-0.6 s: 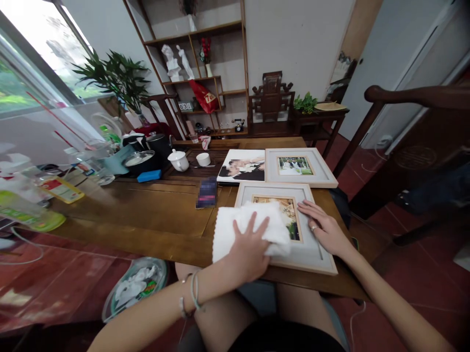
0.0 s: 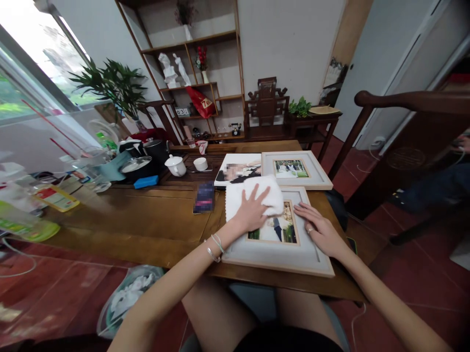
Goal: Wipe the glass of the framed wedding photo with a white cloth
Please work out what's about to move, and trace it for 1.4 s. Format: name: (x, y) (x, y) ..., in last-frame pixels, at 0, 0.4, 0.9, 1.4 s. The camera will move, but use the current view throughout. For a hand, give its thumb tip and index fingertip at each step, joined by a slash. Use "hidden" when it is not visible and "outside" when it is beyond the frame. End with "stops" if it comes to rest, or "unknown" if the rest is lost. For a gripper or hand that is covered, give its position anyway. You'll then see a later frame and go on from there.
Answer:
white cloth: (253, 198) (261, 249) (289, 201) (229, 254)
left hand: (269, 215)/(272, 208) (283, 279)/(283, 263) (305, 221)/(308, 210) (248, 279)/(255, 265)
right hand: (306, 225)/(292, 212) (307, 224)/(293, 213) (313, 217)/(313, 198) (306, 214)/(313, 199)

